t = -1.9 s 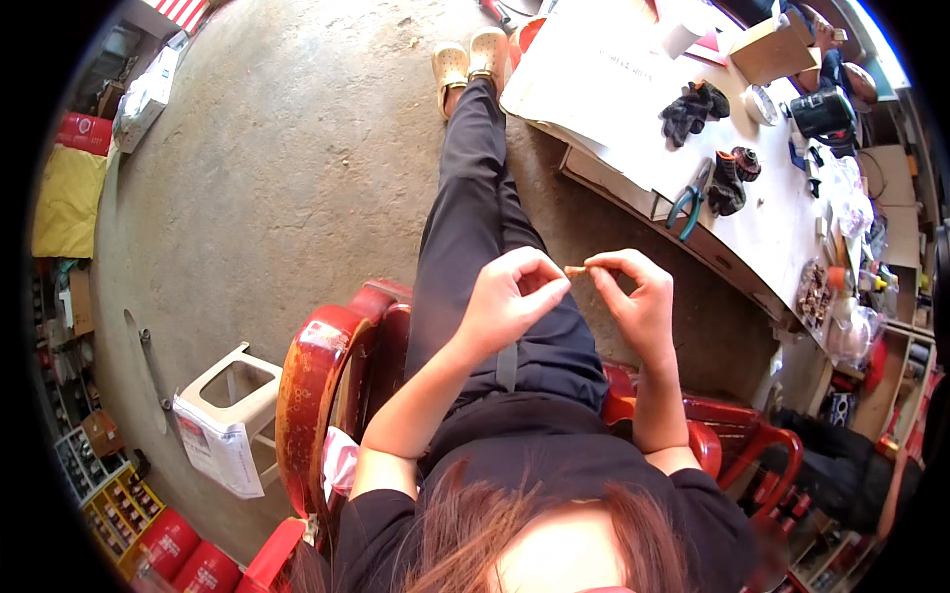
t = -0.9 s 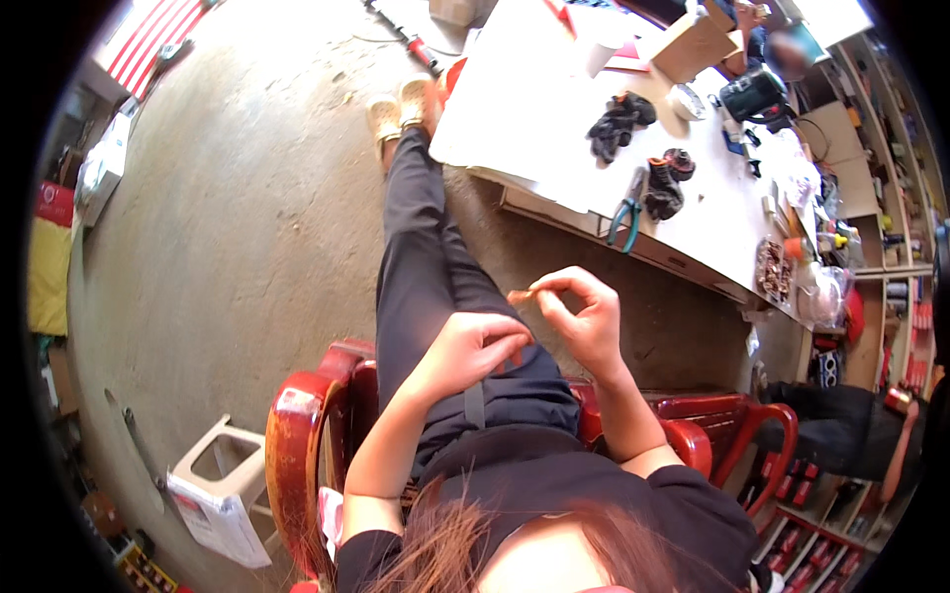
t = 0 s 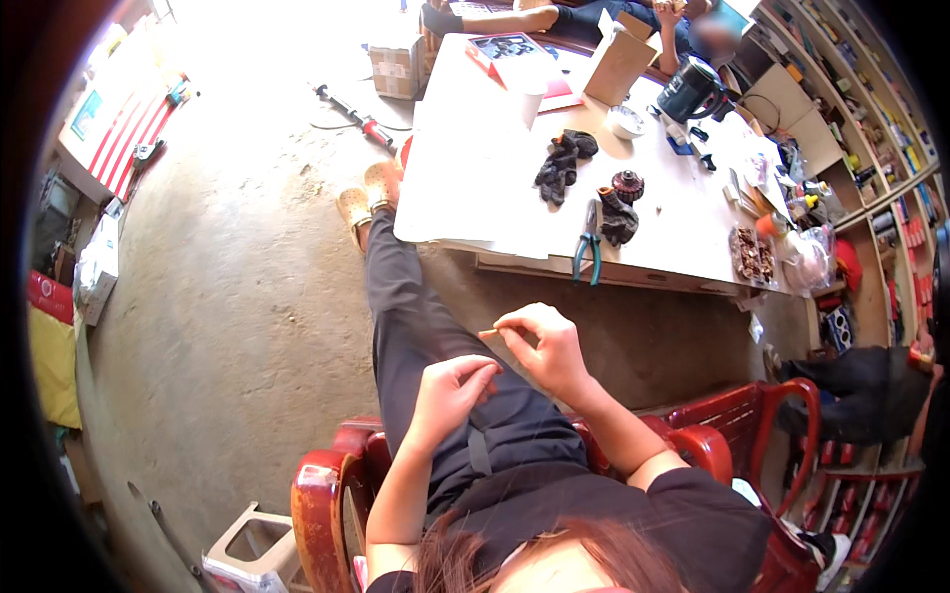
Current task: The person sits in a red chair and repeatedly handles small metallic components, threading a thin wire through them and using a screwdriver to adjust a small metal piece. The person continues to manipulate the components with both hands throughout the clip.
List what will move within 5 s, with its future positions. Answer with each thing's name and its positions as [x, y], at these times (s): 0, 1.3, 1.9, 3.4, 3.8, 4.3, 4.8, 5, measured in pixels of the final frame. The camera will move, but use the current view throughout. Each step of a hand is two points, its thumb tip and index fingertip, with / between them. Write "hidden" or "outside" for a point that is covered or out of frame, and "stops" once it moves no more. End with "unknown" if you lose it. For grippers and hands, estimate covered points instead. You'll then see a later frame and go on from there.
small copper wire coil: [488, 334] [491, 355] [496, 349] [466, 317] [464, 321] [461, 325] [466, 334] [463, 337]
left hand: [492, 367]/[498, 371] [470, 348]/[476, 348] [472, 348]/[478, 345] [446, 331]/[444, 321] [437, 334]/[440, 325] [444, 328]/[444, 319] [445, 342]/[446, 332] [438, 341]/[441, 331]
right hand: [507, 332]/[504, 328] [498, 341]/[489, 346] [504, 336]/[496, 341] [490, 522]/[442, 560] outside [464, 335]/[475, 331] [472, 335]/[469, 334] [468, 324]/[471, 324]

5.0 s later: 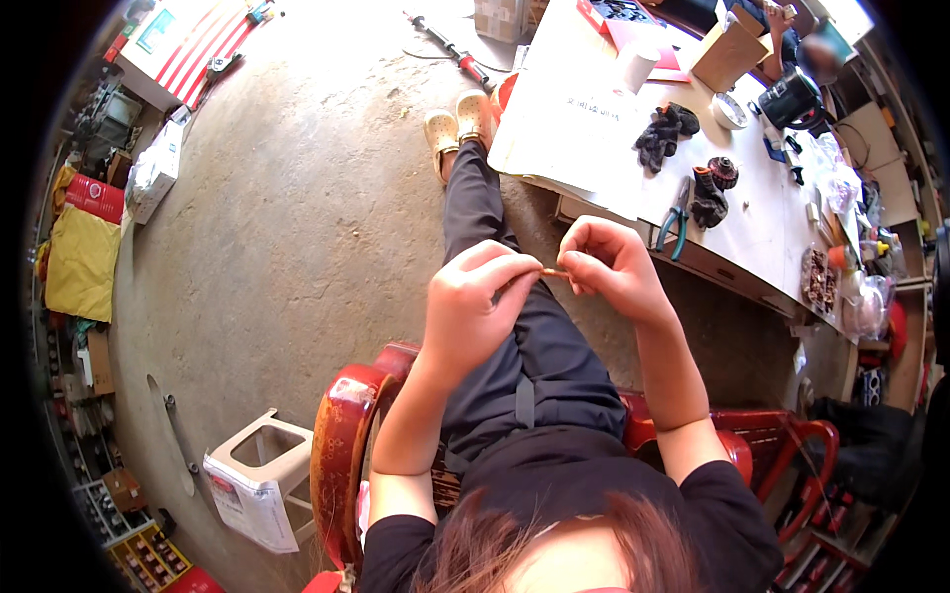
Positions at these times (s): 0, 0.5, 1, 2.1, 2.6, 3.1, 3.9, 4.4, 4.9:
small copper wire coil: [554, 273] [557, 287] [566, 311] [559, 280] [562, 278] [557, 283] [557, 302] [559, 311] [552, 309]
small cylindrical metal motor rotor: hidden hidden [581, 270] [580, 298] [581, 281] [569, 290] [578, 293] stops
left hand: [527, 271]/[533, 261] [532, 280]/[534, 271] [550, 309]/[550, 298] [532, 287]/[539, 280] [536, 286]/[544, 282] [534, 286]/[544, 280] [536, 303]/[548, 294] stops
right hand: [563, 260]/[564, 262] [558, 266]/[561, 260] [574, 278]/[574, 256] [574, 317]/[584, 289] [593, 286]/[574, 260] [572, 304]/[567, 276] [560, 311]/[578, 283] [580, 307]/[586, 279] [570, 311]/[585, 285]

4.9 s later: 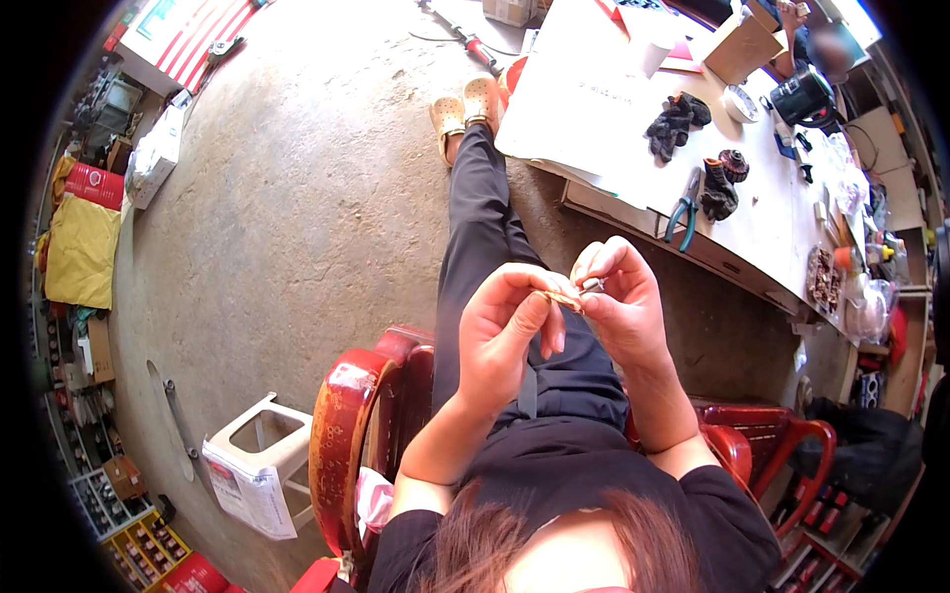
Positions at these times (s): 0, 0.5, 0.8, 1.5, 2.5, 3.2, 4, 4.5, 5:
small copper wire coil: [561, 299] [556, 291] [523, 273] [534, 290] [540, 305] [546, 343] [535, 286] [557, 275] [556, 292]
small cylindrical metal motor rotor: [592, 285] [592, 281] [582, 283] [570, 285] [584, 295] [589, 287] [608, 274] [606, 278] [605, 282]
left hand: [540, 294]/[552, 289] [537, 290]/[549, 285] [506, 271]/[520, 266] [516, 287]/[526, 277] [521, 298]/[533, 290] [524, 330]/[536, 319] [518, 284]/[528, 279] [535, 282]/[530, 280] [544, 296]/[537, 296]
right hand: [580, 302]/[596, 275] [580, 294]/[594, 272] [573, 301]/[569, 267] [565, 296]/[562, 271] [576, 307]/[580, 287] [573, 302]/[589, 278] [573, 273]/[572, 272] [563, 299]/[573, 292] [565, 285]/[571, 276]

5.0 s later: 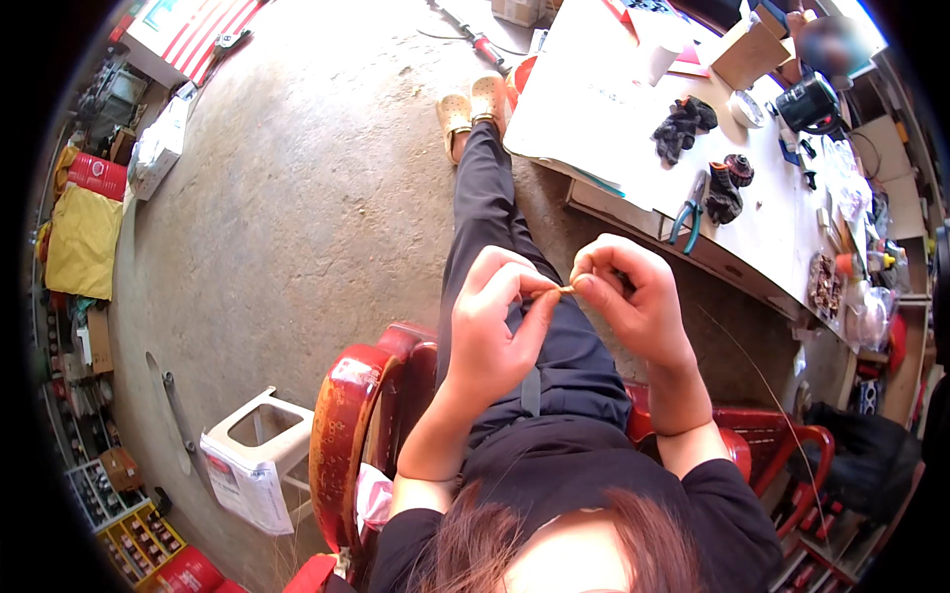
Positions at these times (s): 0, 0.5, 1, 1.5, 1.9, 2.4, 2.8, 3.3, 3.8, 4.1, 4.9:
small copper wire coil: [566, 289] [582, 311] [563, 284] [564, 285] [567, 290] [528, 274] [529, 309] [519, 339] [509, 339] [510, 338] [511, 318]
small cylindrical metal motor rotor: [614, 281] [612, 285] [613, 289] [614, 292] [601, 289] [586, 285] [584, 290] [571, 324] [568, 326] [570, 328] [564, 318]
left hand: [553, 294]/[547, 293] [561, 311]/[553, 310] [542, 291]/[538, 291] [543, 292]/[541, 286] [566, 303]/[559, 274] [517, 273]/[516, 271] [574, 313]/[561, 288] [570, 334]/[563, 309] [569, 339]/[558, 313] [571, 342]/[559, 314] [551, 329]/[559, 311]
right hand: [575, 282]/[580, 274] [574, 290]/[574, 284] [565, 297]/[576, 296] [578, 287]/[575, 278] [572, 292]/[575, 289] [644, 241]/[568, 244] [677, 255]/[568, 236] [583, 336]/[576, 285] [575, 325]/[587, 314] [582, 324]/[591, 317] [580, 325]/[588, 308]

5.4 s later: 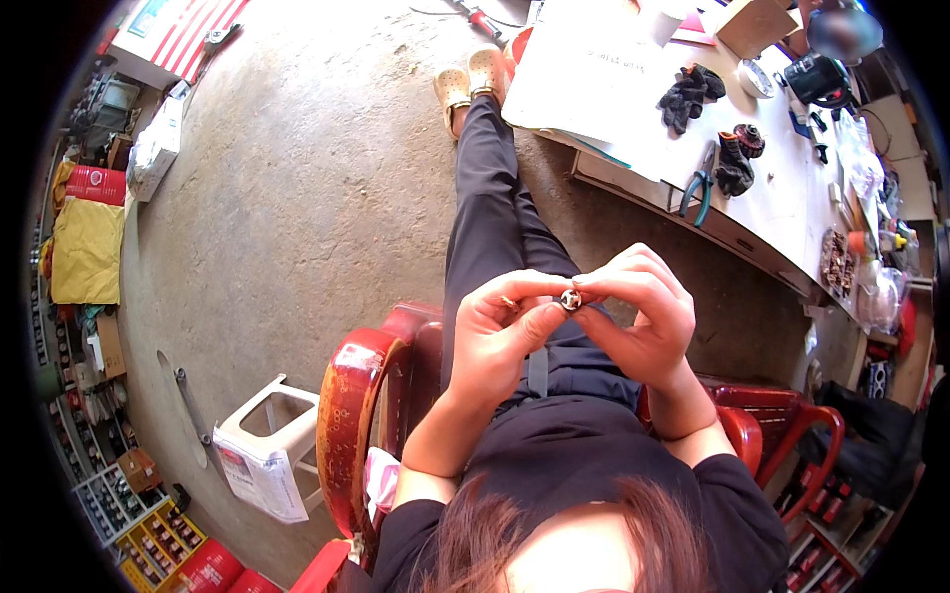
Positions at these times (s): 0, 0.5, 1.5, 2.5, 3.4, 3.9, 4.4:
small copper wire coil: [509, 304] [506, 326] [511, 341] [507, 313] [509, 311] hidden hidden
small cylindrical metal motor rotor: [570, 299] [576, 310] [579, 307] [569, 294] [583, 296] [564, 294] [504, 275]
left hand: [559, 309]/[564, 283] [568, 317]/[564, 290] [575, 321]/[560, 289] [564, 306]/[554, 276] [568, 308]/[559, 279] [551, 290]/[571, 280] [498, 272]/[512, 272]
right hand: [574, 306]/[582, 281] [575, 319]/[590, 289] [586, 310]/[567, 294] [577, 313]/[570, 272] [587, 311]/[583, 274] [564, 314]/[571, 279] [734, 203]/[732, 200]

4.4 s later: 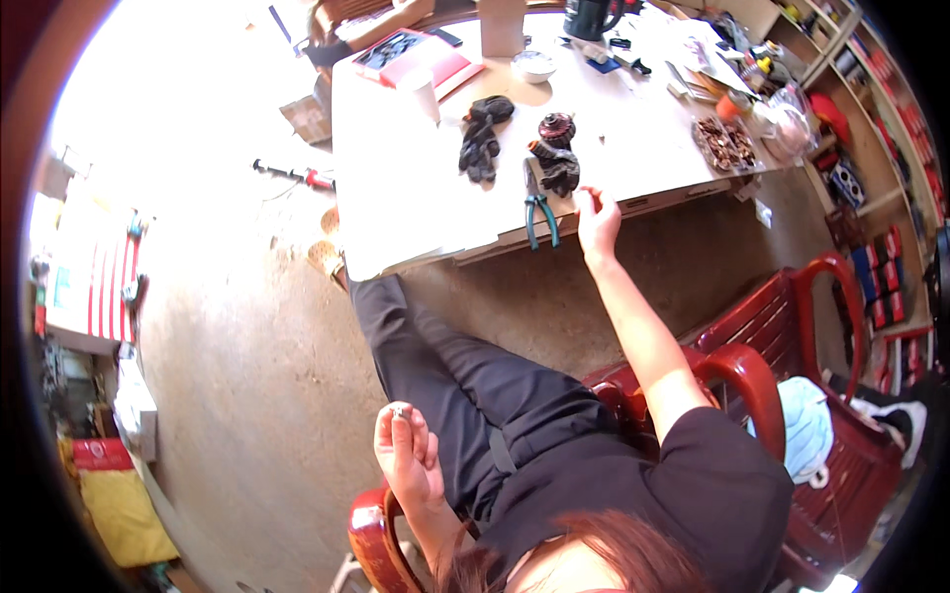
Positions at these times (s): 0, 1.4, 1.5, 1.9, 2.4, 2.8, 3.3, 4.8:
small cylindrical metal motor rotor: [401, 414] [425, 420] [417, 432] [398, 452] [394, 449] [391, 447] [393, 441] [391, 436]
bent-tip screwdriver with black and yellow handle: hidden [550, 346] [523, 404] [465, 509] [449, 493] [468, 491] [466, 490] [460, 442]
left hand: [394, 415]/[406, 407] [435, 434]/[420, 405] [431, 442]/[408, 419] [412, 461]/[381, 445] [406, 457]/[377, 441] [403, 453]/[374, 437] [406, 450]/[379, 431] [400, 449]/[384, 424]
right hand: [583, 194]/[581, 192] [522, 362]/[533, 329] [495, 436]/[510, 378] [440, 531]/[454, 468] [427, 515]/[439, 455] [431, 493]/[448, 454] [430, 492]/[449, 459] [417, 435]/[435, 425]

